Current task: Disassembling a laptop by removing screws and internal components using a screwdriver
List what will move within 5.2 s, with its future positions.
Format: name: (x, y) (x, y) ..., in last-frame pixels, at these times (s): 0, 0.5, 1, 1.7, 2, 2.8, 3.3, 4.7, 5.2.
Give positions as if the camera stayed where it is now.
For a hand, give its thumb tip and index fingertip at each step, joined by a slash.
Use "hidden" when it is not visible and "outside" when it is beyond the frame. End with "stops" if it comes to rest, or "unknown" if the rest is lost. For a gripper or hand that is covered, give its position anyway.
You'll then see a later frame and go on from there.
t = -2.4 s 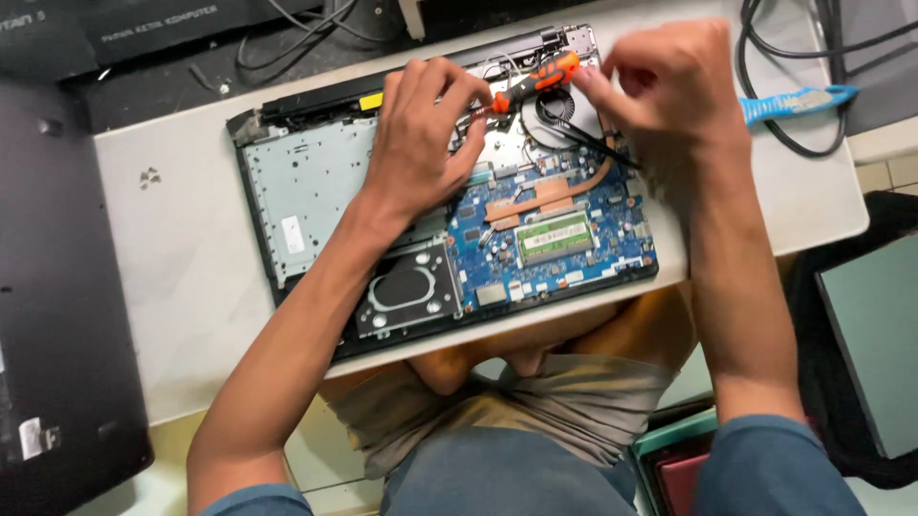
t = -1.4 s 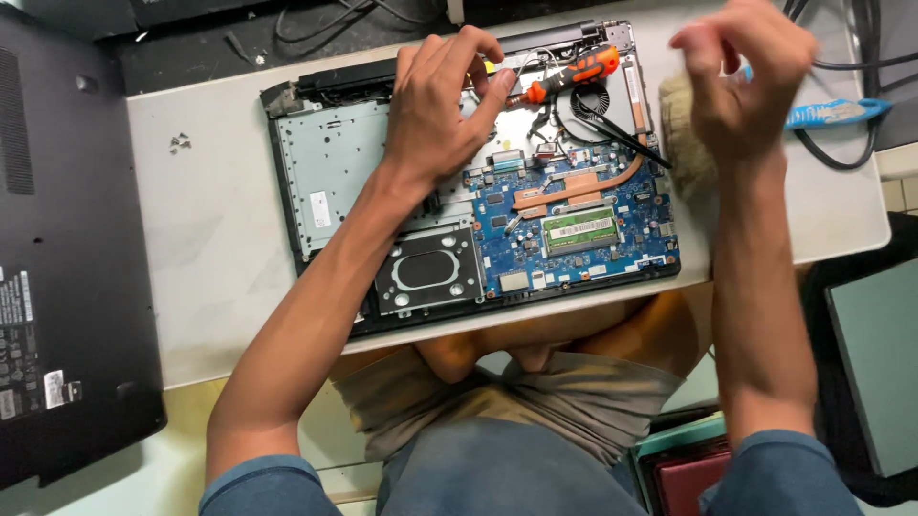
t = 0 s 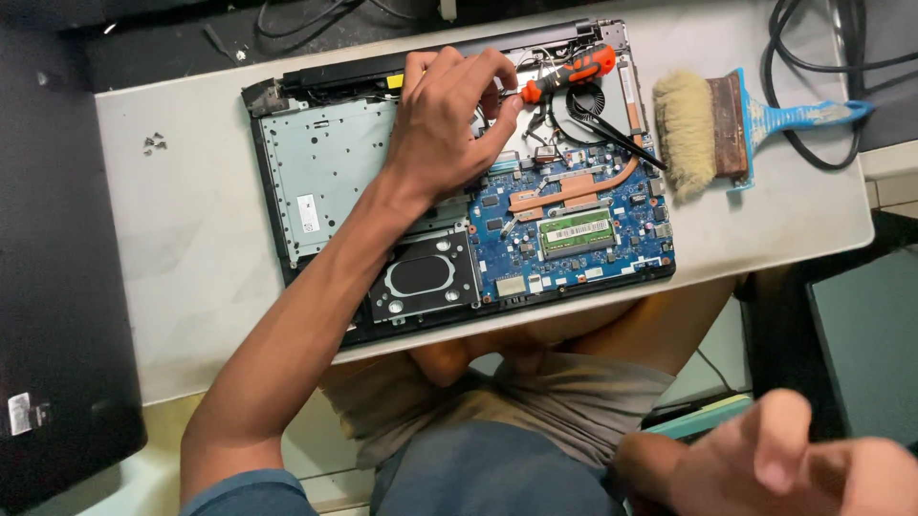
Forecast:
orange and black screwdriver: (556, 79) (556, 79) (556, 79) (648, 19) (660, 19) (653, 30) (659, 23) hidden hidden
left hand: (519, 101)/(509, 94) (516, 81)/(480, 110) (508, 95)/(514, 81) (513, 104)/(522, 60) (511, 119)/(514, 108) (543, 166)/(533, 136) (538, 162)/(531, 138) (543, 165)/(532, 136) (560, 161)/(551, 85)

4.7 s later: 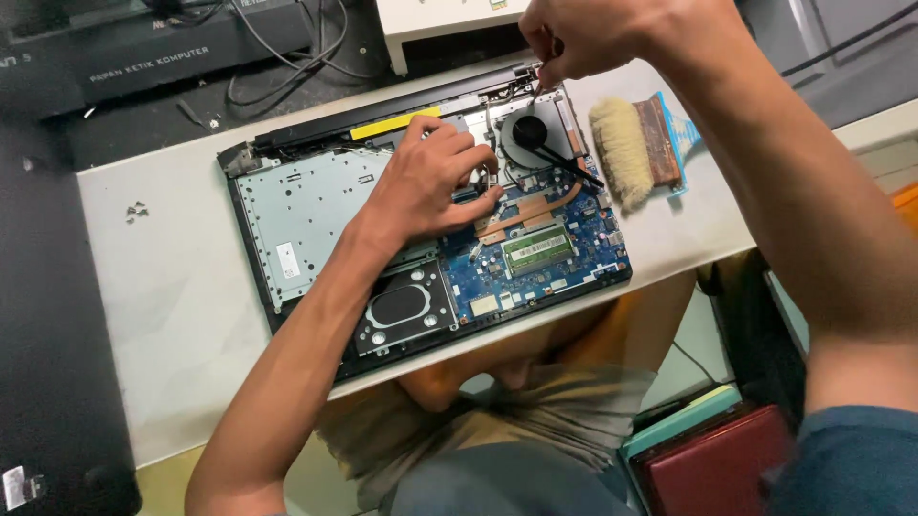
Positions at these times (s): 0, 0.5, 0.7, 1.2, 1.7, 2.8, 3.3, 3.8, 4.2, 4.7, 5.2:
orange and black screwdriver: hidden hidden hidden hidden (551, 66) (558, 69) (552, 77) (566, 63) (556, 71) (543, 69) (572, 68)
left hand: (501, 194)/(487, 170) (514, 190)/(498, 124) (515, 192)/(494, 125) (522, 142)/(514, 113) (529, 142)/(523, 103) (536, 164)/(524, 97) (535, 164)/(522, 102) (539, 163)/(526, 96) (539, 164)/(525, 96) (540, 160)/(523, 104) (541, 157)/(520, 95)

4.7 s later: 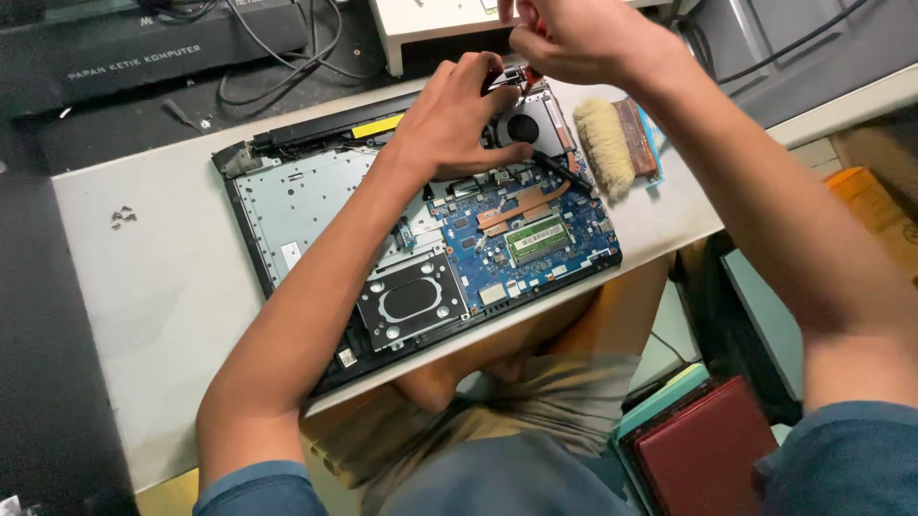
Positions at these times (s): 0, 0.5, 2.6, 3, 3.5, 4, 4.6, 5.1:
orange and black screwdriver: (534, 66) (557, 67) (552, 62) (550, 80) hidden hidden hidden (545, 72)
left hand: (535, 151)/(512, 100) (532, 149)/(509, 92) (565, 264)/(570, 237) (564, 267)/(576, 238) (565, 263)/(564, 238) (563, 262)/(561, 237) (563, 256)/(559, 233) (567, 255)/(561, 233)
right hand: (528, 41)/(533, 34) (538, 79)/(571, 58) (541, 82)/(542, 48) (542, 85)/(570, 96) (545, 88)/(568, 88) (543, 86)/(550, 93) (487, 56)/(496, 66) (534, 97)/(543, 66)

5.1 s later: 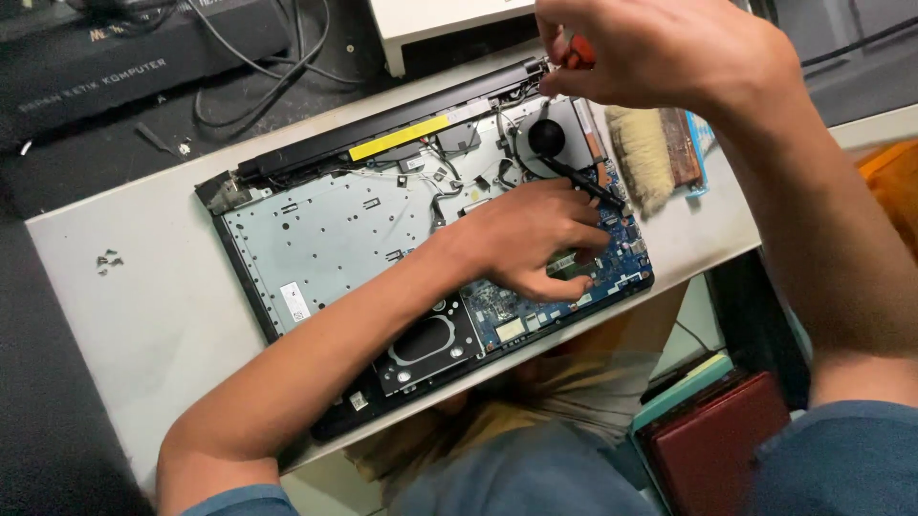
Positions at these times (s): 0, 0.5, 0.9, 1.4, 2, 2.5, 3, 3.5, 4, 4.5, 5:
orange and black screwdriver: (571, 63) (583, 51) (588, 51) (580, 52) (583, 71) (567, 55) (591, 55) (589, 58) (592, 51) (629, 28) (663, 34)
left hand: (590, 286)/(583, 255) (589, 256)/(563, 249) (598, 218)/(552, 242) (547, 103)/(545, 110) (546, 118)/(546, 96) (546, 103)/(531, 92) (532, 93)/(542, 100) (544, 93)/(544, 101) (533, 90)/(544, 91) (560, 84)/(554, 85) outside/(493, 7)
right hand: (556, 94)/(568, 54) (567, 73)/(568, 23) (582, 48)/(581, 51) (559, 81)/(564, 27) (573, 78)/(570, 44) (544, 56)/(548, 25) (563, 35)/(610, 29) (559, 38)/(601, 34) (548, 75)/(594, 22) (618, 10)/(640, 3) (688, 4)/(698, 9)

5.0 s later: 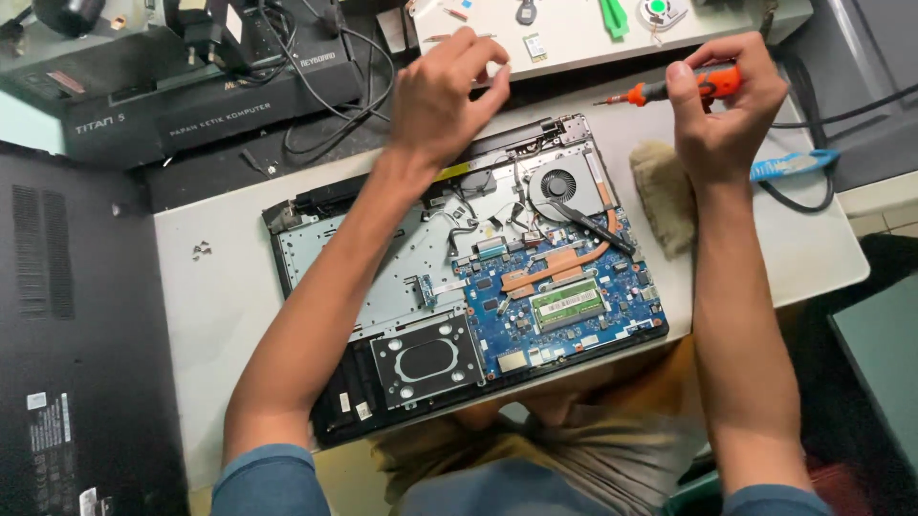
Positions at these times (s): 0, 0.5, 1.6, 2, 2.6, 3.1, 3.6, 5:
orange and black screwdriver: (660, 90) (653, 99) (667, 172) (657, 185) (637, 186) (613, 199) hidden (628, 192)
left hand: (503, 64)/(501, 69) (478, 58)/(492, 41) (563, 166)/(536, 174) (563, 160)/(537, 169) (561, 160)/(534, 171) (594, 226)/(590, 188) (611, 259)/(620, 206) (603, 233)/(614, 180)
right hand: (680, 64)/(692, 68) (666, 73)/(679, 77) (671, 153)/(680, 139) (654, 167)/(665, 159) (612, 180)/(648, 169) (611, 192)/(665, 194) (606, 196)/(624, 190) (598, 181)/(658, 194)

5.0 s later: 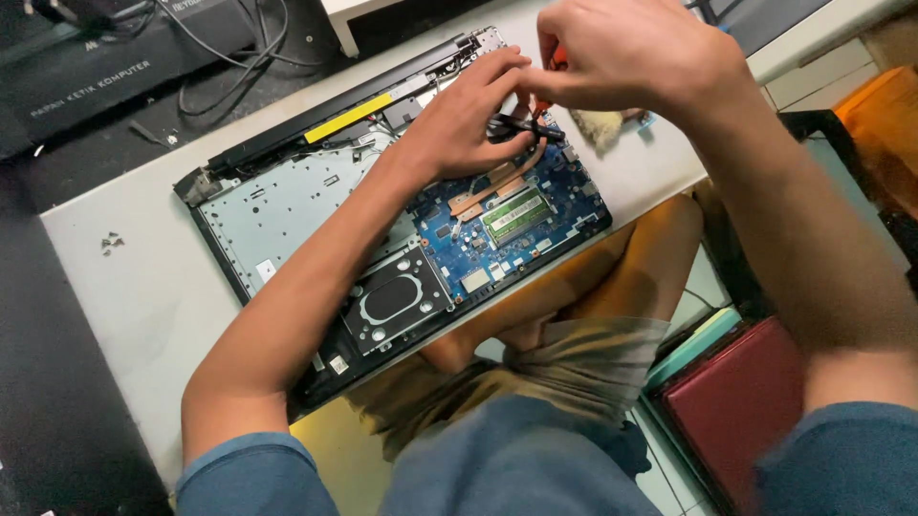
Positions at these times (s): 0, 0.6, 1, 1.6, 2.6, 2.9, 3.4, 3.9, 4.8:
left hand: (534, 139)/(534, 83) (531, 130)/(512, 138) (525, 111)/(530, 86) (510, 115)/(520, 87) (509, 105)/(520, 74) (496, 105)/(515, 87) stops
right hand: (517, 79)/(576, 83) (539, 80)/(590, 82) (535, 103)/(555, 92) (535, 117)/(548, 90) (528, 77)/(536, 65) (543, 116)/(546, 118) (553, 99)/(566, 102) (545, 88)/(536, 80) (558, 118)/(561, 119)

